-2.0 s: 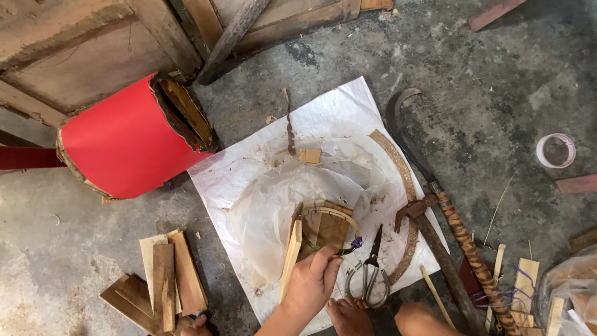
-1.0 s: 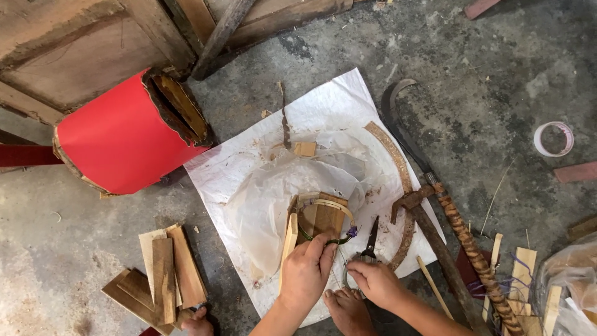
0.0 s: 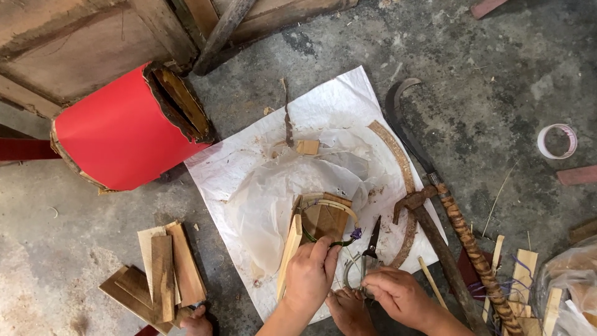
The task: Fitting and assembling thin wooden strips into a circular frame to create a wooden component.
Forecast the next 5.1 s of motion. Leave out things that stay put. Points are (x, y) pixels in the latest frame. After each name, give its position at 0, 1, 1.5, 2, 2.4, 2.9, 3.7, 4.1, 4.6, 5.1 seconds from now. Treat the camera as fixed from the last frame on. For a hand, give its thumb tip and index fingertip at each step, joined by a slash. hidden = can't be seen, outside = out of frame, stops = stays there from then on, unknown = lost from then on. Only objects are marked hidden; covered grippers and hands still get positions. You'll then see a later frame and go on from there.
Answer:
bamboo hoop with attached wooden strips: (323, 224) (322, 226) (314, 228) (311, 229) (309, 227) (308, 234) (326, 226) stops
left hand: (336, 249)/(331, 240) (338, 254)/(335, 247) (338, 252)/(336, 246) (340, 254)/(340, 250) (340, 254)/(340, 250) (340, 254)/(339, 252) (340, 255)/(339, 251) (339, 253)/(338, 251) (339, 251)/(335, 250) (335, 248)/(330, 247)
right hand: (375, 289)/(365, 284) (352, 231)/(361, 241) (331, 211)/(332, 207) (319, 207)/(333, 214) (339, 228)/(342, 231) (321, 225)/(313, 219) (471, 165)/(483, 148) (352, 194)/(341, 183) (341, 191)/(347, 192) (361, 220)/(356, 212)

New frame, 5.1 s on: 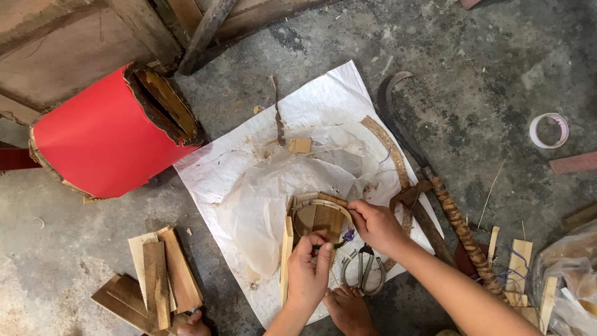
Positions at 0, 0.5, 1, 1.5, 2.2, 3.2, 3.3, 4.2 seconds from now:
bamboo hoop with attached wooden strips: (319, 223) (318, 224) (325, 225) (324, 237) (310, 239) (305, 243) (306, 244) (302, 235)
left hand: (330, 247)/(324, 247) (331, 249)/(325, 249) (315, 239)/(320, 227) (333, 202)/(333, 197) (310, 209)/(316, 193) (311, 210)/(315, 203) (310, 209)/(314, 204) (304, 178)/(307, 184)
right hand: (355, 217)/(350, 209) (357, 226)/(348, 214) (347, 217)/(349, 213) (345, 218)/(342, 219) (332, 217)/(330, 211) (322, 229)/(315, 222) (321, 227)/(314, 221) (317, 205)/(312, 191)

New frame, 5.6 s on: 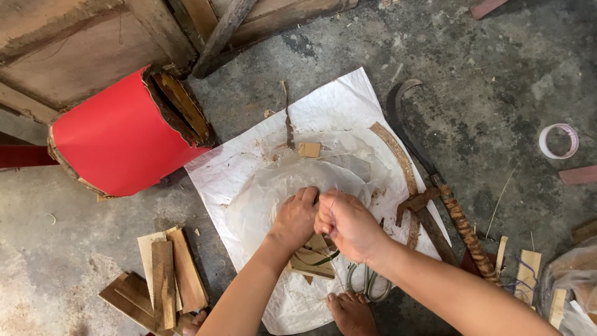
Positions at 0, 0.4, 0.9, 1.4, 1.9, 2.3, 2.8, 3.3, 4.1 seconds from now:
bamboo hoop with attached wooden strips: (313, 250) (320, 242) (314, 243) (317, 240) (315, 242) (316, 247) (314, 255) (312, 240) (326, 242)
left hand: (316, 210)/(316, 204) (331, 216)/(330, 193) (323, 210)/(327, 204) (328, 208)/(328, 201) (328, 208)/(325, 196) (326, 220)/(325, 221) (324, 222)/(322, 223) (310, 193)/(299, 212) (323, 193)/(321, 197)
right hand: (321, 196)/(339, 219) (336, 130)/(350, 147) (456, 93)/(448, 106) (342, 194)/(328, 171) (329, 235)/(330, 231) (325, 237)/(325, 239) (334, 224)/(339, 223) (339, 222)/(342, 222) (370, 186)/(354, 197)

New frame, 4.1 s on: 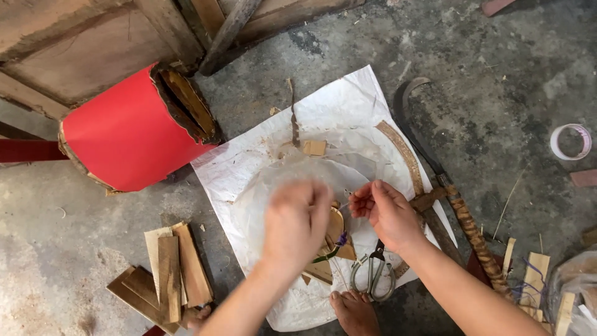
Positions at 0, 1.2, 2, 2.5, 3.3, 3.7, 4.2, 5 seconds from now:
bamboo hoop with attached wooden strips: (329, 239) (318, 246) (319, 243) (316, 234) (315, 225) (315, 226) (316, 224) (315, 220)
thin purple string: hidden hidden hidden (354, 303) (345, 233) (347, 234) (341, 239) (338, 243)
left hand: (327, 190)/(325, 194) (333, 220)/(332, 221) (327, 211)/(323, 218) (196, 312)/(227, 299) (342, 247)/(337, 229) (336, 245)/(339, 237) (335, 246)/(340, 238) (334, 238)/(338, 238)
right hand: (377, 183)/(360, 194) (334, 301)/(336, 299) (344, 234)/(340, 241) (348, 229)/(338, 236) (346, 237)/(339, 229) (360, 241)/(353, 234) (347, 244)/(345, 240) (328, 240)/(328, 243)

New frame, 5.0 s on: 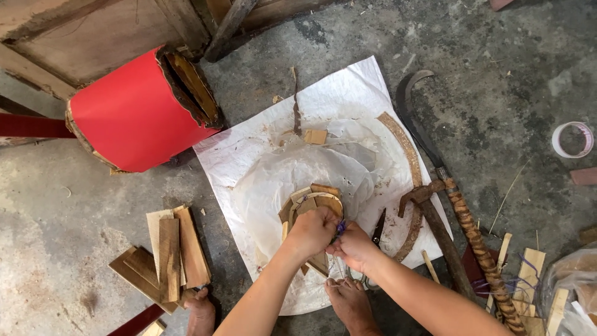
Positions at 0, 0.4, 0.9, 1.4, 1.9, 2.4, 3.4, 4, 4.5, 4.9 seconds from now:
bamboo hoop with attached wooden strips: (316, 209) (322, 211) (312, 225) (319, 222) (321, 218) (321, 215) (323, 211) (329, 213) (326, 221) (324, 220)
thin purple string: (338, 233) (335, 228) (333, 267) (331, 316) (342, 240) (342, 242) (344, 236) (343, 235) (353, 279) (339, 268)
left hand: (334, 228)/(338, 228) (330, 218)/(325, 215) (327, 313)/(325, 320) (201, 291)/(203, 297) (322, 258)/(324, 242) (330, 244)/(333, 243) (336, 237)/(344, 229) (334, 230)/(330, 217) (348, 325)/(346, 325) (352, 295)/(349, 289)
right hand: (328, 230)/(328, 233) (332, 270)/(332, 266) (337, 236)/(332, 237) (346, 225)/(341, 227) (346, 225)/(346, 228) (353, 253)/(346, 246) (336, 231)/(329, 226) (346, 226)/(344, 230) (353, 223)/(346, 224) (341, 254)/(338, 256)

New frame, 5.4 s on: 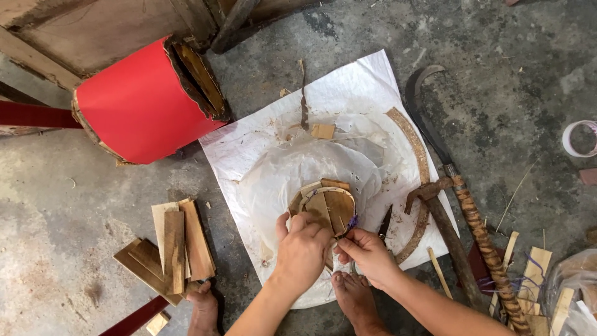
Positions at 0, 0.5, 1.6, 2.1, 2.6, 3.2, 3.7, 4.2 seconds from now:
thin purple string: (335, 240) (337, 235) (348, 259) (329, 278) (309, 241) (336, 235) (336, 251) (328, 258)
left hand: (330, 241)/(328, 237) (322, 232)/(328, 228) (303, 294)/(303, 298) (325, 295)/(323, 298) (298, 238)/(298, 234) (331, 233)/(327, 235) (313, 240)/(313, 232) (310, 300)/(310, 297)
right hand: (341, 257)/(339, 256) (334, 238)/(328, 238) (339, 262)/(336, 257) (332, 260)/(327, 254) (324, 242)/(319, 236) (326, 231)/(325, 224) (342, 232)/(337, 229) (343, 236)/(338, 230)

